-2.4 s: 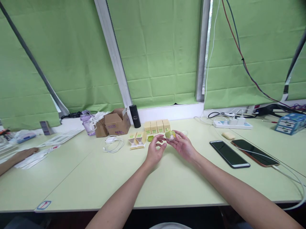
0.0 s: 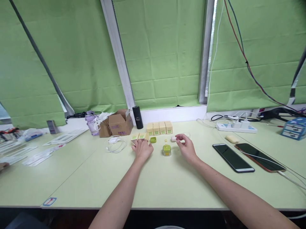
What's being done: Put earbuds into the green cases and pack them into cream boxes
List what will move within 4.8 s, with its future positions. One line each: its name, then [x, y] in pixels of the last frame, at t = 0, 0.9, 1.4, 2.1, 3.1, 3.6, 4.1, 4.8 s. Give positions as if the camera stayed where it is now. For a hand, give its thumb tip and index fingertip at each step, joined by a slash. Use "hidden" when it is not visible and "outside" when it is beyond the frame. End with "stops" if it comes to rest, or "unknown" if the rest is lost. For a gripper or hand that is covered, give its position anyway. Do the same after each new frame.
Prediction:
cream box: [142, 137] [143, 134] [155, 127] [175, 130] [167, 142] [165, 142] [162, 141] [161, 132]
left hand: [150, 144]/[148, 143] [149, 140]/[149, 136] [160, 140]/[160, 131] [172, 154]/[177, 144] [163, 147]/[164, 137] [164, 147]/[162, 140] [165, 145]/[159, 136] [160, 138]/[154, 131]
right hand: [177, 140]/[175, 138] [175, 143]/[172, 140] [173, 140]/[172, 137] [177, 133]/[175, 133] [176, 149]/[172, 138] [176, 145]/[175, 133] [175, 145]/[174, 134] [173, 147]/[172, 136]

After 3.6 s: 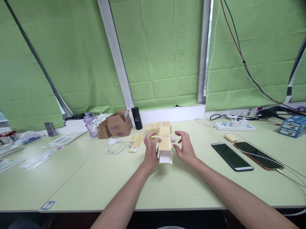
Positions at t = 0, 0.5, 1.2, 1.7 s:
cream box: [164, 142] [161, 141] [160, 132] [164, 135]
left hand: [163, 147]/[161, 141] [164, 145]/[159, 136] [160, 139]/[154, 132] [163, 139]/[157, 134]

